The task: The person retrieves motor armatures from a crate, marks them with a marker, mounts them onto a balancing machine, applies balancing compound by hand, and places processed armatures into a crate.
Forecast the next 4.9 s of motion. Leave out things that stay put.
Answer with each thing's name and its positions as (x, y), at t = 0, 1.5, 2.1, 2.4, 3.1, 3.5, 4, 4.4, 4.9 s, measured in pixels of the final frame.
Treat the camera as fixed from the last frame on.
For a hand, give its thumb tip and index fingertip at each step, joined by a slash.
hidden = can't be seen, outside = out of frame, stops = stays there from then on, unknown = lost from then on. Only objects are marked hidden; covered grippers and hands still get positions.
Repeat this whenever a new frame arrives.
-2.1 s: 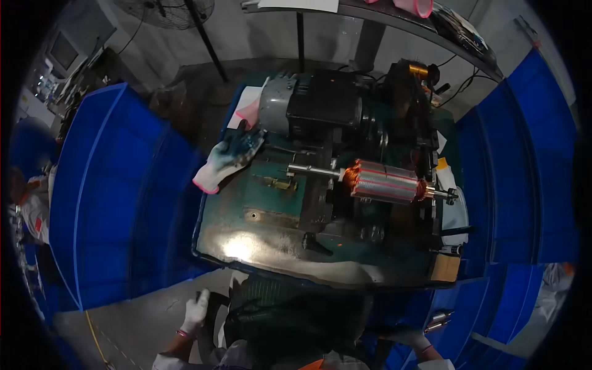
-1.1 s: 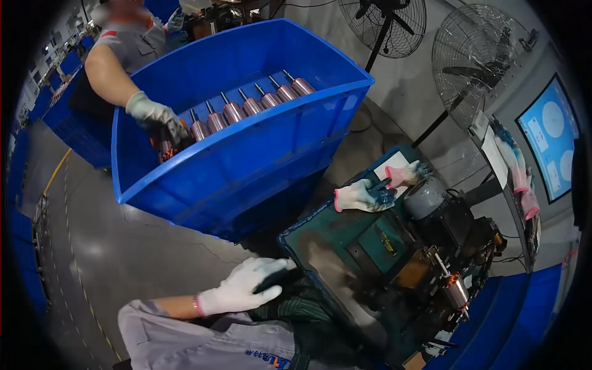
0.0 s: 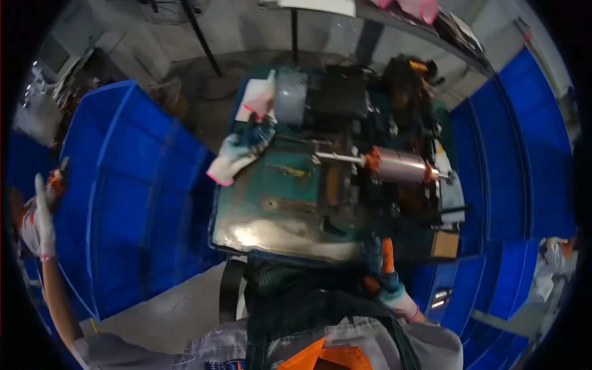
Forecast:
copper-wound armature with red stripes: hidden (346, 245) (362, 246) (355, 247) (355, 247) (355, 247) (360, 244) (361, 244) (356, 246)
marker pen: (446, 227) (409, 268) (456, 228) (456, 228) (456, 228) (456, 228) (407, 272) (404, 273) (447, 223)
lump of blue balancing putty: hidden hidden hidden hidden hidden hidden (352, 259) (351, 258) (361, 271)
left hand: (63, 175)/(66, 189) (354, 259)/(333, 243) (372, 278)/(379, 254) (392, 312)/(404, 294) (375, 306)/(381, 290) (358, 275)/(359, 255) (354, 258)/(359, 244) (353, 258)/(358, 243) (380, 273)/(379, 265)
right hand: (369, 276)/(380, 240) (413, 256)/(410, 249) (424, 259)/(435, 247) (377, 313)/(395, 276) (392, 299)/(395, 281) (462, 231)/(470, 221) (402, 262)/(393, 257) (400, 259)/(392, 257) (451, 216)/(451, 216)

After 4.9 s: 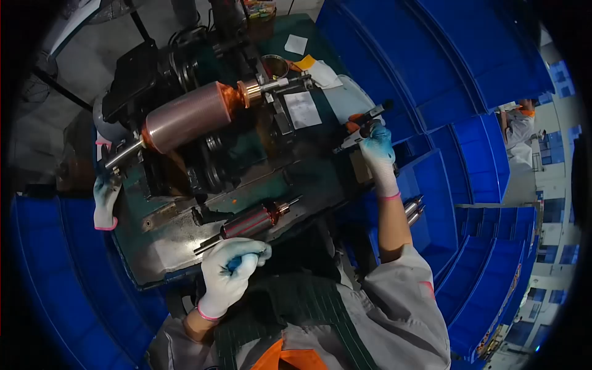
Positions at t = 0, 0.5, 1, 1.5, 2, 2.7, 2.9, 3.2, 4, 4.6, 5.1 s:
copper-wound armature with red stripes: (188, 117) (188, 117) (188, 117) (188, 117) (188, 117) (195, 111) (197, 109) (196, 111) (193, 114) (183, 120) (183, 120)
lump of blue balancing putty: (234, 265) (242, 260) (266, 286) hidden hidden hidden (181, 116) (173, 118) hidden hidden hidden
left hand: (258, 258)/(262, 243) (271, 262)/(275, 248) (277, 293)/(281, 258) (225, 300)/(250, 248) (245, 290)/(250, 297) (188, 116)/(171, 96) (197, 128)/(171, 96) (190, 135)/(163, 98) (194, 145)/(169, 104) (234, 286)/(239, 277) (235, 258)/(195, 212)
right hand: (359, 127)/(361, 126) (369, 151)/(370, 137) (283, 328)/(272, 262) (249, 301)/(222, 275) (272, 276)/(248, 267) (291, 178)/(289, 151) (286, 133)/(286, 109) (256, 110)/(270, 86) (241, 153)/(240, 102) (257, 271)/(223, 265) (140, 95)/(132, 95)

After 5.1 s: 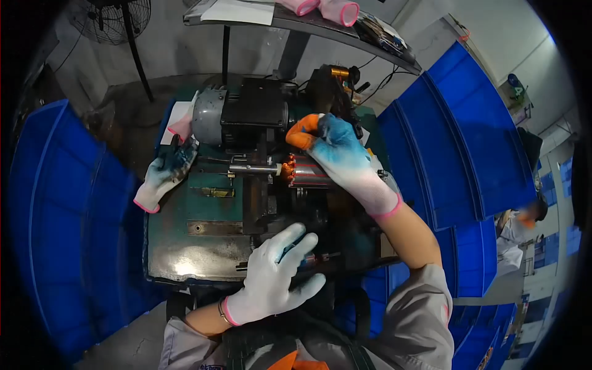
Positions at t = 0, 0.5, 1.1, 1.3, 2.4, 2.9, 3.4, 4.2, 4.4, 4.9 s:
lump of blue balancing putty: hidden hidden hidden hidden (276, 267) (289, 285) (292, 281) (297, 276) (299, 274) (317, 294)
left hand: (317, 277)/(315, 236) (317, 245)/(301, 205) (317, 246)/(303, 206) (319, 246)/(303, 204) (298, 262)/(292, 244) (305, 300)/(305, 269) (334, 302)/(342, 277) (302, 285)/(308, 275) (296, 271)/(301, 263) (314, 280)/(307, 282)
right hand: (303, 138)/(294, 133) (302, 150)/(295, 132) (301, 155)/(298, 141) (305, 171)/(296, 162) (338, 183)/(347, 144) (395, 279)/(392, 246) (330, 318)/(335, 277) (295, 325)/(289, 311) (307, 294)/(319, 267) (307, 301)/(317, 286)

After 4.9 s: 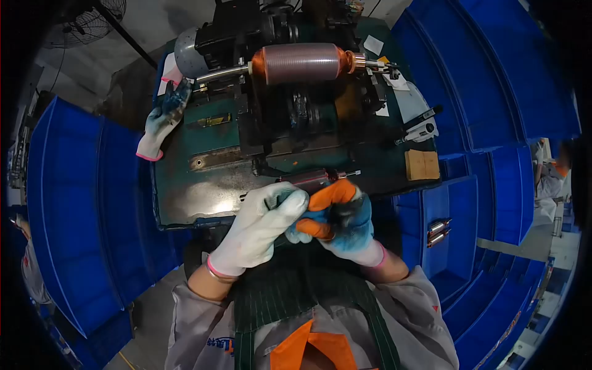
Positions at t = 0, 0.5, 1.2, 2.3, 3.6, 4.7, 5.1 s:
left hand: (302, 197)/(304, 203) (316, 213)/(324, 182) (318, 228)/(330, 190) (317, 69)/(306, 30) (302, 87)/(301, 48) (316, 156)/(282, 100) (306, 152)/(277, 99)
right hand: (302, 228)/(310, 206) (327, 205)/(337, 159) (331, 216)/(347, 162) (357, 170)/(359, 165) (346, 102)/(366, 60) (268, 45)/(253, 37) (262, 73)/(235, 38)

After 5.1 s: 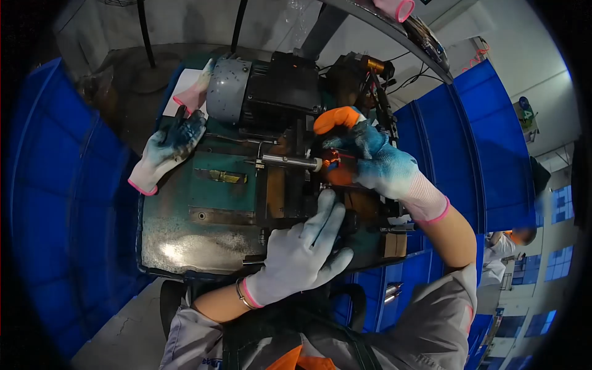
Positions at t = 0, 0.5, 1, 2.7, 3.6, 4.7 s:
left hand: (344, 250)/(338, 206) (346, 254)/(342, 214) (344, 322)/(351, 309) (346, 306)/(345, 300) (337, 305)/(342, 298) (336, 307)/(325, 298)
right hand: (332, 178)/(316, 127) (332, 168)/(340, 107) (445, 322)/(473, 279) (367, 301)/(382, 284) (355, 307)/(355, 295) (341, 306)/(345, 293)

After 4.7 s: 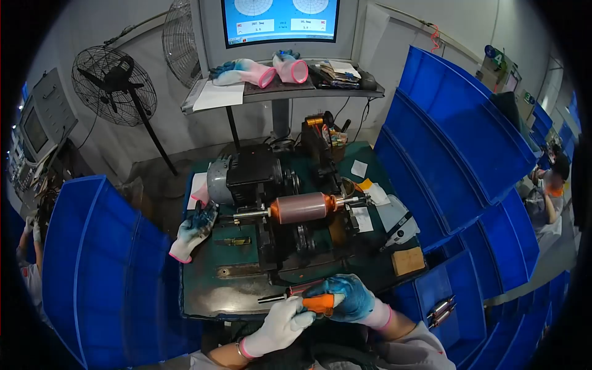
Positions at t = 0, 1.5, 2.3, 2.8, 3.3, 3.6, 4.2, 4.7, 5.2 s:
left hand: (308, 311)/(308, 310) (311, 253)/(293, 226) (307, 259)/(291, 233) (265, 269)/(288, 264) (320, 292)/(317, 269) (304, 219)/(288, 193) (306, 218)/(291, 194) (313, 327)/(305, 259) (83, 249)/(79, 257)
right hand: (319, 313)/(308, 296) (278, 196)/(274, 191) (275, 215)/(265, 184) (270, 246)/(258, 227) (329, 280)/(329, 262) (341, 213)/(349, 206) (341, 226)/(340, 209) (312, 274)/(318, 242) (263, 271)/(271, 244)

